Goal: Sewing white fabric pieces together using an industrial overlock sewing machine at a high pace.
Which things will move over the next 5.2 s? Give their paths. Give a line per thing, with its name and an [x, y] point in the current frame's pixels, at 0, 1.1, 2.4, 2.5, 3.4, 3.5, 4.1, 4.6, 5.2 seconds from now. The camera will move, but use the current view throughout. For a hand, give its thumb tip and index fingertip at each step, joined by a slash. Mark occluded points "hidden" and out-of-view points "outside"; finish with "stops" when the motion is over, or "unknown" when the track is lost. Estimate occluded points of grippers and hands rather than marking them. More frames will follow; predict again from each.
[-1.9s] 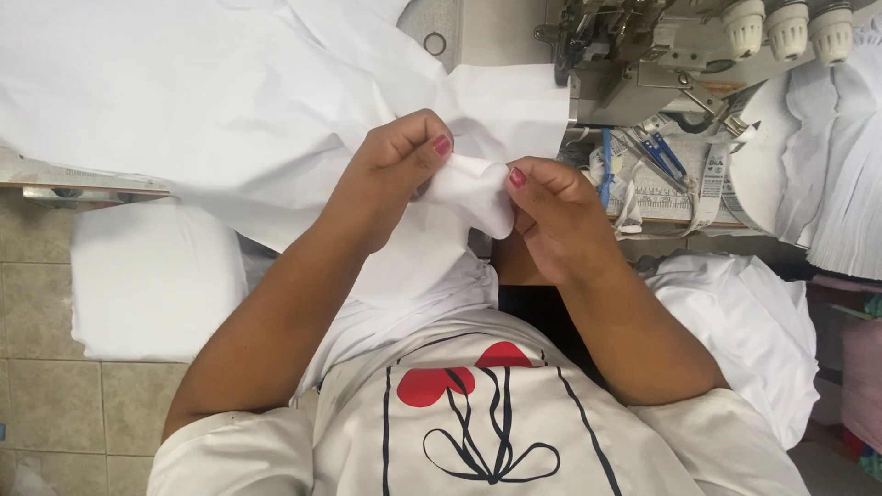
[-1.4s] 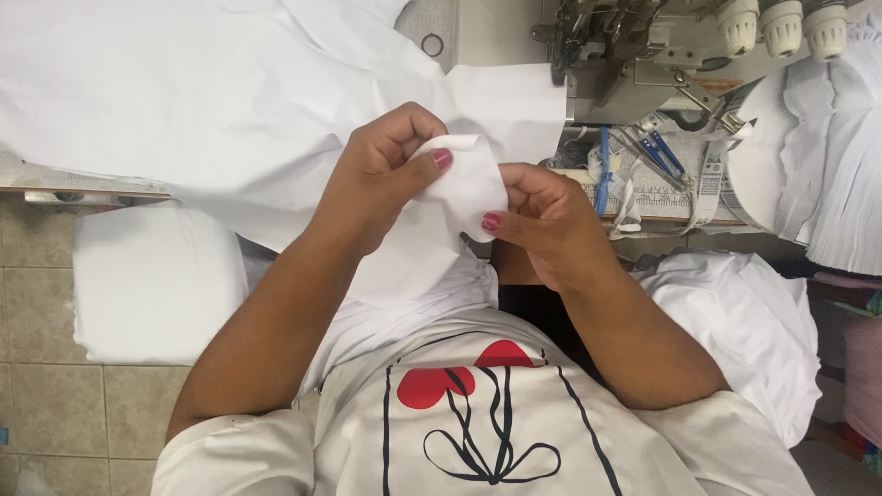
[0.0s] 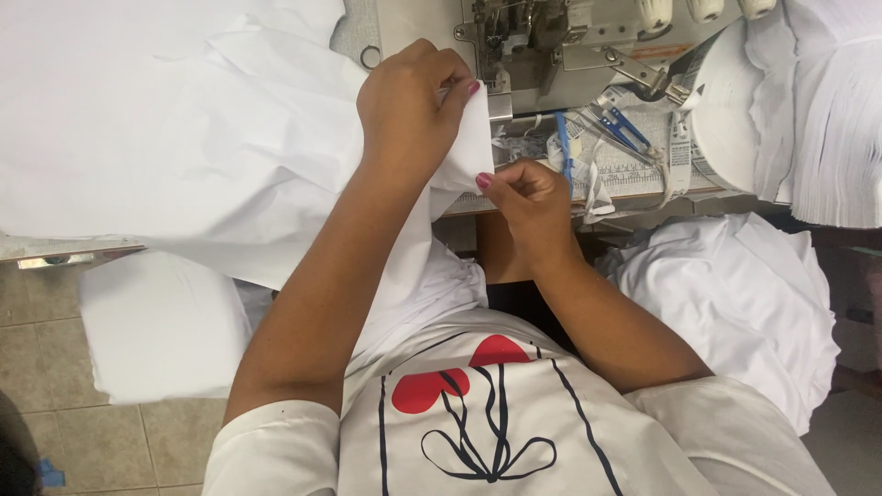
white fabric panel: [310, 172] [299, 179] [163, 216] [144, 216] [188, 190] [245, 163] [308, 137] [317, 139] [328, 149]
white fabric panel: [296, 76] [296, 76] [296, 76] [296, 76] [296, 76] [296, 76] [296, 76] [296, 76] [322, 100]
left hand: [468, 82]/[463, 92] [446, 134]/[446, 141] [309, 283]/[327, 291] [291, 282]/[306, 291] [380, 127]/[366, 144] [459, 86]/[438, 93] [476, 78]/[473, 84] [477, 79]/[472, 75] [500, 106]/[494, 75]
right hand: [482, 179]/[488, 191] [498, 165]/[504, 174] [347, 214]/[357, 216] [334, 211]/[346, 211] [427, 244]/[434, 217] [461, 213]/[459, 199] [485, 187]/[488, 195] [488, 188]/[500, 189] [504, 173]/[498, 169]

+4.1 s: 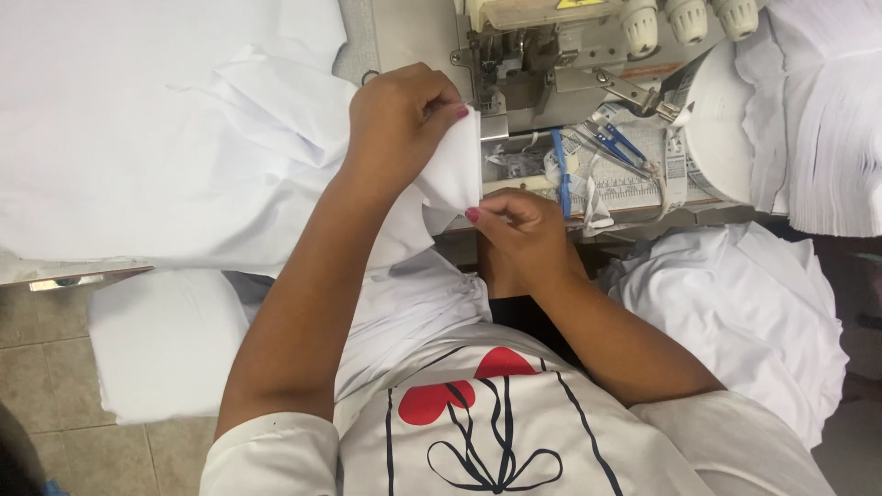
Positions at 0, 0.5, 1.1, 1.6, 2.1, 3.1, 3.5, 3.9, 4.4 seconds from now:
white fabric panel: [296, 165] [304, 167] [316, 177] [309, 174] [295, 159] stops
white fabric panel: [283, 96] [283, 96] [305, 131] [300, 128] [288, 120] [304, 131] [303, 134] [301, 134] [308, 134]
left hand: [459, 103]/[455, 109] [460, 103]/[454, 101] [483, 129]/[475, 101] [466, 122]/[472, 99] [438, 46]/[441, 43] [256, 203]/[228, 186] [362, 218]/[352, 217] [369, 215]/[373, 206] [450, 227]/[446, 226]
right hand: [472, 207]/[475, 215] [476, 208]/[487, 209] [490, 193]/[484, 190] [493, 191]/[486, 191] [477, 171]/[483, 156] [478, 196]/[472, 204] [475, 209]/[469, 211] [470, 204]/[457, 207] [458, 217]/[444, 213]

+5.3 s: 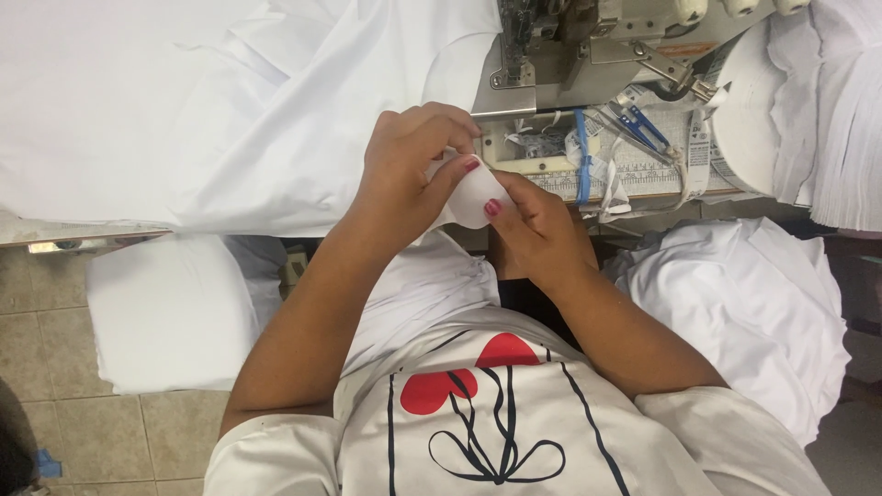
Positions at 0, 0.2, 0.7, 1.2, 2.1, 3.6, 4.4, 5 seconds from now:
white fabric panel: [317, 124] [319, 120] [312, 115] [323, 111] [404, 91] [320, 88] [298, 139] [262, 143]
white fabric panel: [317, 103] [316, 101] [307, 101] [315, 100] [377, 78] [302, 74] [289, 112] [267, 113]
left hand: [476, 155]/[474, 154] [458, 139]/[462, 140] [440, 121]/[440, 106] [456, 110]/[458, 99] [516, 104]/[519, 64] outside [461, 46]/[483, 28] outside
right hand: [502, 199]/[475, 181] [492, 197]/[483, 172] [492, 192]/[501, 153] [501, 187]/[507, 154] [521, 173]/[519, 161] [561, 113]/[571, 93] [573, 115]/[559, 102] [556, 111]/[536, 131]

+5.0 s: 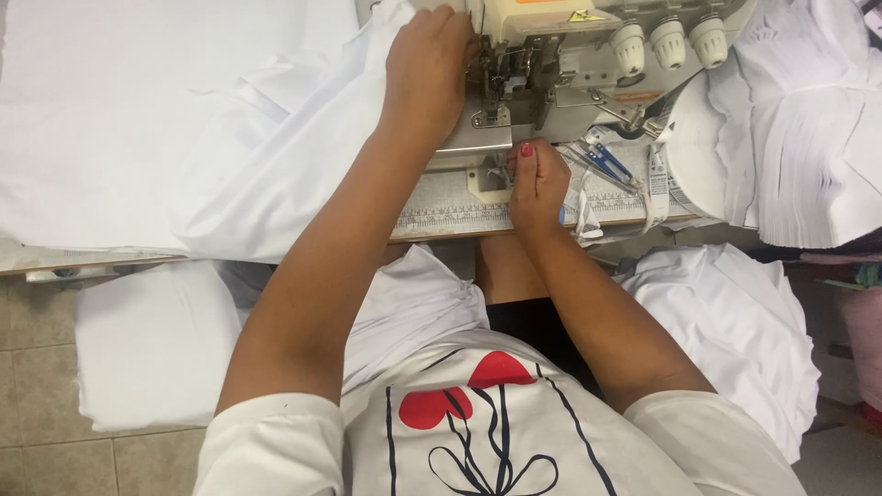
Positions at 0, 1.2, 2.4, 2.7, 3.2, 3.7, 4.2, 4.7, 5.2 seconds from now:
white fabric panel: [283, 165] [399, 326] [410, 323] stops
white fabric panel: [283, 145] [350, 348] [341, 327] [341, 327] [341, 327] hidden hidden hidden hidden
white fabric panel: hidden [166, 176] [168, 167] [158, 169] [255, 154] [379, 204] [344, 157] [339, 162] [324, 164]
left hand: [445, 50]/[450, 59] [247, 413]/[244, 359] [297, 209]/[303, 208] [305, 185]/[312, 187] [91, 183]/[104, 172] unknown
right hand: [529, 150]/[512, 167] [489, 280]/[479, 266] [385, 271]/[372, 258] [341, 201]/[314, 174] [475, 183]/[452, 180] [555, 132]/[552, 138] [542, 133]/[527, 129] [479, 198]/[480, 206] [487, 194]/[486, 198]

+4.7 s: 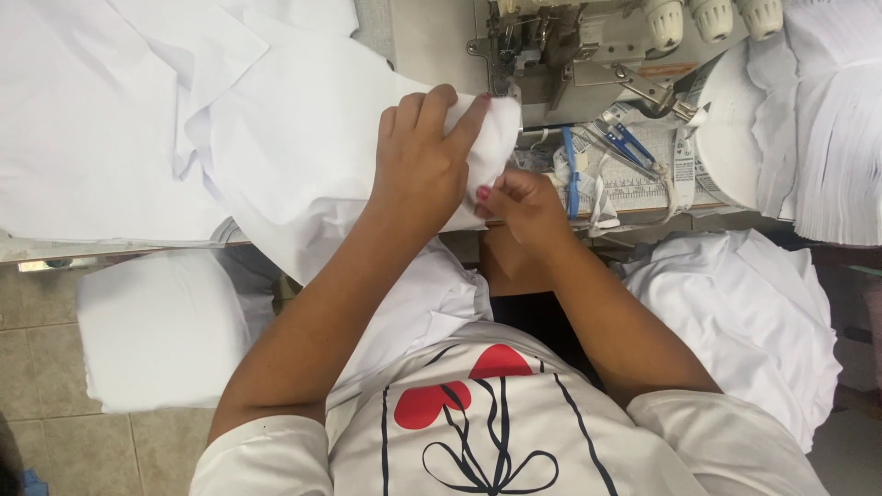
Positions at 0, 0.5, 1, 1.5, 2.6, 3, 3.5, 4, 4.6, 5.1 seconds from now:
white fabric panel: [324, 152] [309, 153] [364, 162] [374, 159] stops
white fabric panel: [158, 328] [158, 328] [158, 328] [158, 328] [148, 367] [148, 360] [142, 361] [120, 354] [92, 375] [24, 409]
left hand: [436, 151]/[478, 97] [475, 137]/[458, 81] [339, 265]/[343, 254] [248, 384]/[232, 402] [225, 422]/[221, 438] [219, 434]/[222, 451] [213, 426]/[226, 439] [115, 416]/[116, 412] outside outside
right hand: [480, 190]/[482, 199] [490, 185]/[488, 190] [519, 200]/[523, 183] [487, 205]/[496, 186] [473, 194]/[477, 184] [474, 195]/[478, 185] [476, 194]/[477, 187] [544, 200]/[538, 207] [499, 282]/[500, 278] [440, 291]/[438, 298]

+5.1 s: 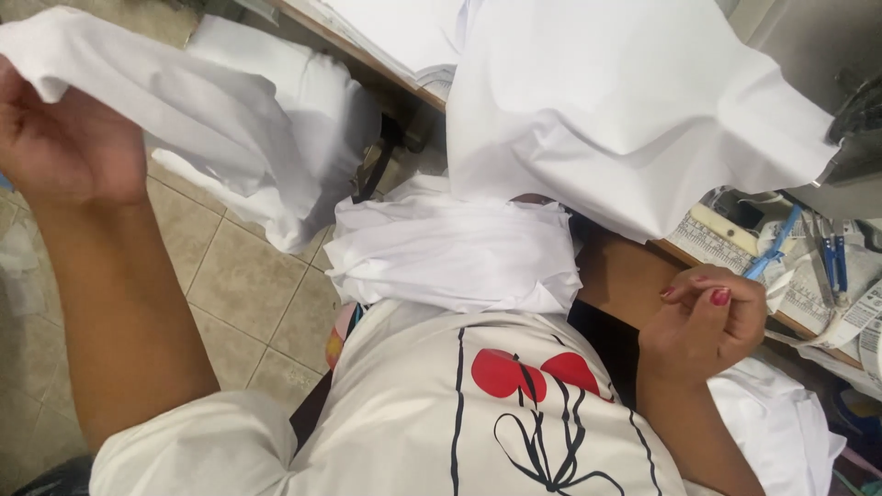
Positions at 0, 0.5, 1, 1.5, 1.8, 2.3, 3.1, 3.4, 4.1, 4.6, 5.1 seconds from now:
white fabric panel: [606, 103] [606, 103] [606, 103] [606, 103] [606, 103] [606, 103] [606, 103] [606, 103] [606, 103] [606, 103] [600, 2]
white fabric panel: [172, 103] [293, 192] [455, 310] [649, 132] [676, 131] [698, 126] [703, 121] [667, 110] [668, 116] [698, 144] [711, 147]
right hand: [723, 285]/[697, 288] [541, 266]/[531, 262] [585, 310]/[603, 292] [848, 230]/[850, 220] outside/[846, 215] [808, 295]/[854, 222] [805, 249]/[804, 250] [819, 209]/[816, 200] [786, 228]/[798, 212] [821, 247]/[833, 241] [835, 258]/[850, 236]

